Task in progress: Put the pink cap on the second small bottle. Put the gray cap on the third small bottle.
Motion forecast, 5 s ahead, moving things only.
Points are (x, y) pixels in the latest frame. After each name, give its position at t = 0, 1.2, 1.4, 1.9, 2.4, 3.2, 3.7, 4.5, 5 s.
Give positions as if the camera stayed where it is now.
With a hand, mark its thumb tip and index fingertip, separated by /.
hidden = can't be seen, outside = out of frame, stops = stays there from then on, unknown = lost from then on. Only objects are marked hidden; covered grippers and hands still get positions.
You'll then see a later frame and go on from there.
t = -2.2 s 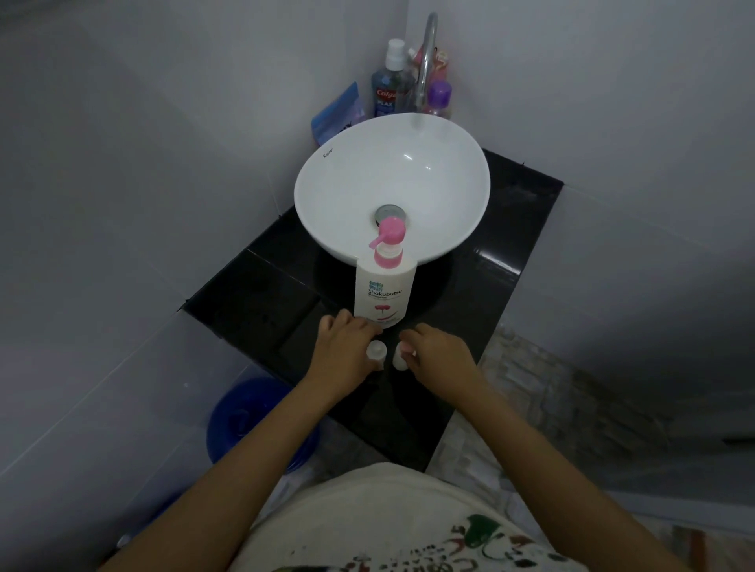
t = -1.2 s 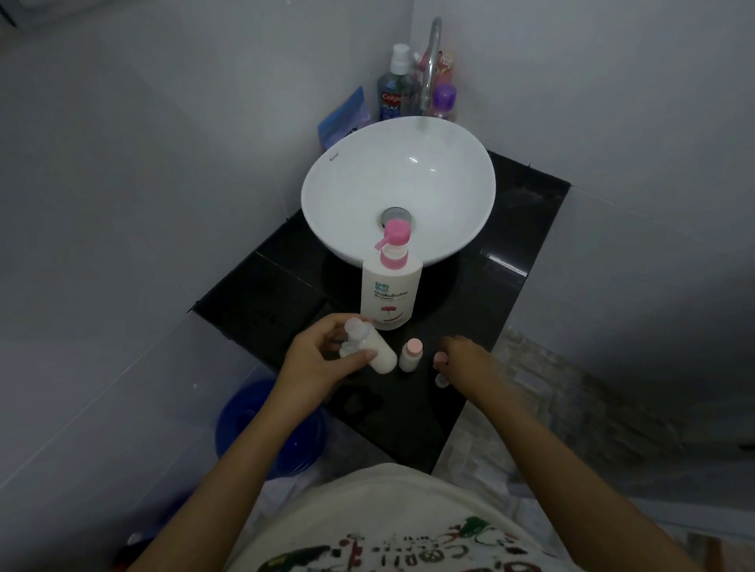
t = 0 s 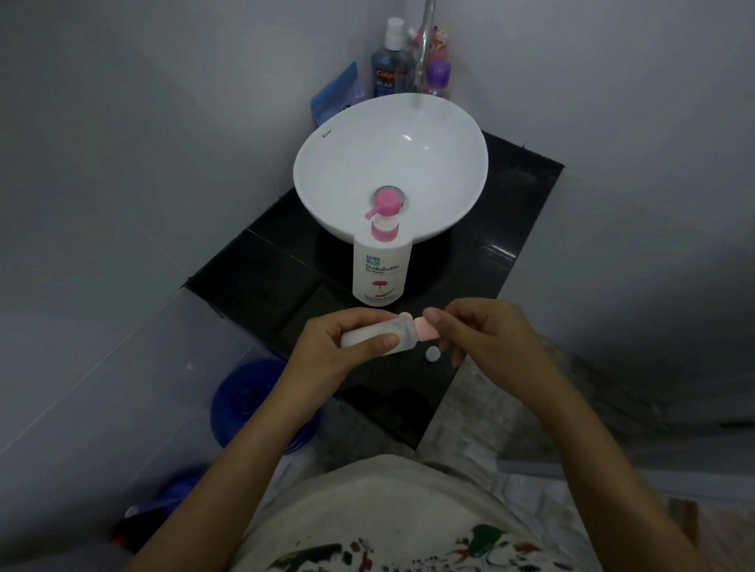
small travel bottle of white soap: (380, 336) (378, 347) (382, 349) (388, 349) (386, 349) (377, 332) (366, 328) stops
small bluish clear travel bottle: (338, 322) (338, 322) (338, 322) (338, 322) (338, 322) (338, 322) (338, 322) (336, 310) (324, 296)
small pink cap: (426, 328) (425, 338) (429, 340) (435, 341) (432, 340) (391, 317) (382, 317) (370, 318) (370, 318)
left hand: (393, 340)/(401, 316) (393, 348)/(400, 323) (398, 350)/(403, 327) (401, 348)/(408, 325) (399, 357)/(405, 327) (354, 348)/(349, 321) (340, 348)/(331, 316) (338, 331)/(332, 305) (330, 318)/(331, 288)
right hand: (430, 314)/(426, 331) (430, 336)/(424, 324) (438, 331)/(427, 334) (433, 342)/(427, 331) (428, 341)/(421, 336) (388, 324)/(390, 311) (385, 338)/(384, 328) (439, 339)/(450, 324) (431, 349)/(435, 349)

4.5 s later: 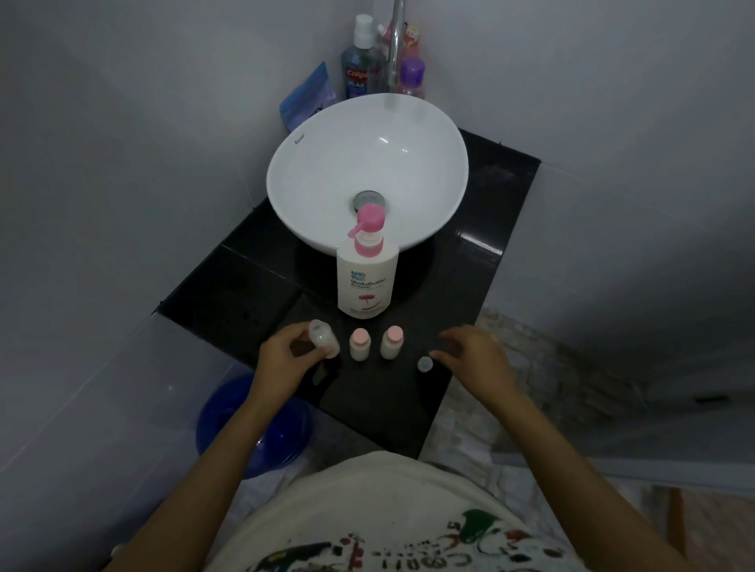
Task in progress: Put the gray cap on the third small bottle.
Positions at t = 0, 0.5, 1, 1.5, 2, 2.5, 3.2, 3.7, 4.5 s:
small bluish clear travel bottle: (324, 340) (311, 340) (357, 361) (380, 388) (380, 391) (375, 392) (372, 380) (373, 372) (370, 365)
small gray cap: (425, 364) (425, 366) (418, 310) (426, 346) (429, 353) (426, 359) (423, 356) (424, 353) (417, 346)
left hand: (326, 351)/(318, 323) (318, 343)/(316, 310) (352, 349)/(362, 319) (374, 358)/(382, 335) (377, 359)/(385, 339) (375, 361)/(385, 338) (374, 355)/(382, 338) (372, 351)/(383, 336) (376, 359)/(379, 337)
right hand: (431, 350)/(441, 333) (423, 360)/(427, 358) (421, 320)/(413, 292) (430, 351)/(419, 322) (429, 353)/(424, 340) (429, 339)/(419, 351) (427, 341)/(419, 348) (420, 364)/(412, 336) (414, 344)/(405, 342)

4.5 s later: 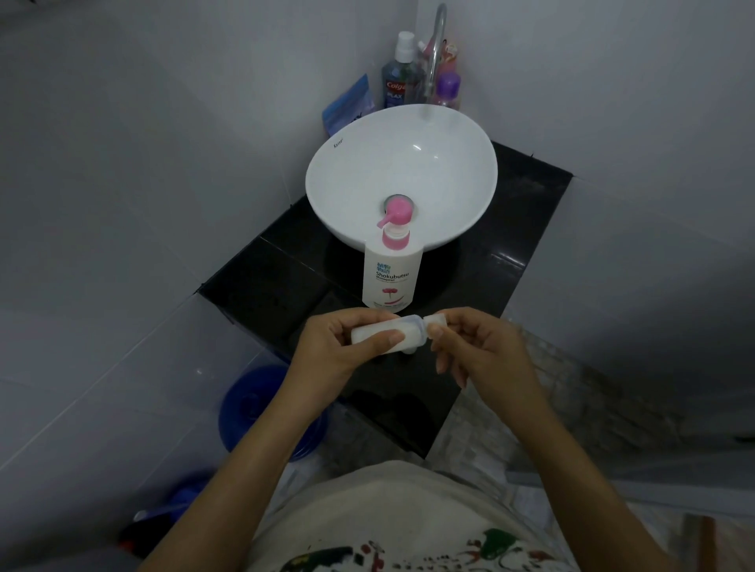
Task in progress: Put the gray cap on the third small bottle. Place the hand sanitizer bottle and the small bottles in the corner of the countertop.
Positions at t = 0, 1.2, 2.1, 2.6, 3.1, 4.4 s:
white pump bottle with pink pump: (392, 270) (392, 270) (391, 268) (344, 252) (230, 228) (212, 230)
small bluish clear travel bottle: (389, 335) (355, 334) stops
small gray cap: (434, 324) (355, 325) stops
left hand: (394, 336)/(399, 316) (359, 348)/(355, 325) (375, 289)/(376, 265) (330, 277)/(326, 252) (233, 254)/(218, 246) (223, 264)/(220, 258)
right hand: (431, 326)/(423, 324) (435, 320)/(439, 307) (403, 289)/(406, 271) (363, 271)/(364, 258) (256, 239)/(246, 226) (266, 233)/(271, 223)

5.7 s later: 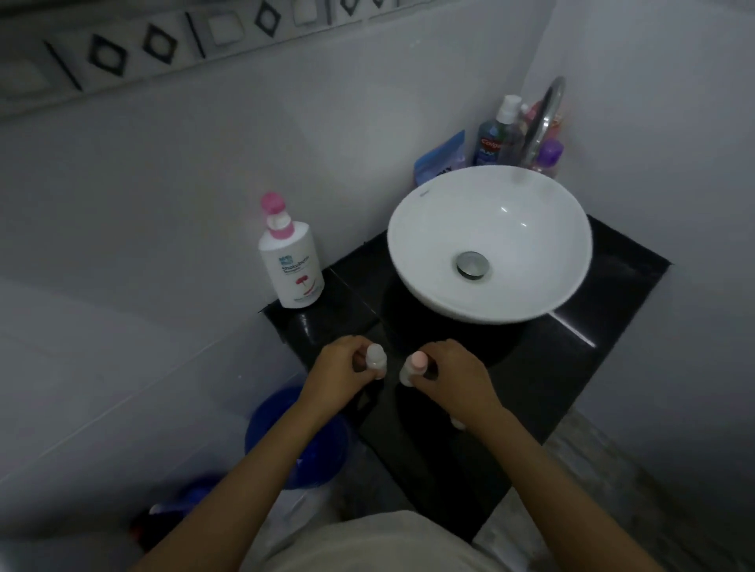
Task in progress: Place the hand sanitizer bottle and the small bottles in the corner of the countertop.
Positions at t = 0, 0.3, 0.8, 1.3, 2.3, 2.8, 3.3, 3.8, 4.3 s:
small travel bottle with pink cap: (458, 422) (458, 422) (458, 422) (458, 422) (458, 422) (465, 413) (447, 384) (348, 294) (333, 290)
small travel bottle of white soap: (413, 370) (352, 315) (322, 299) stops
small bluish clear travel bottle: (376, 362) (311, 324) (301, 313) stops
small pink cap: (419, 360) (356, 302) (320, 286) (313, 287) stops
small gray cap: (375, 353) (307, 313) (298, 304) stops
left hand: (381, 373)/(379, 353) (318, 329)/(309, 315) (308, 319)/(297, 310) (309, 310)/(297, 303) (368, 369)/(362, 353) (377, 420)/(369, 416) (371, 433)/(372, 415) (373, 432)/(368, 406) (375, 439)/(371, 406)
right hand: (409, 371)/(419, 359) (352, 317)/(360, 309) (320, 299)/(327, 292) (313, 299)/(318, 291) (433, 344)/(447, 326) (463, 422)/(472, 404) (445, 385)/(451, 377) (350, 301)/(351, 291) (331, 296)/(336, 291)

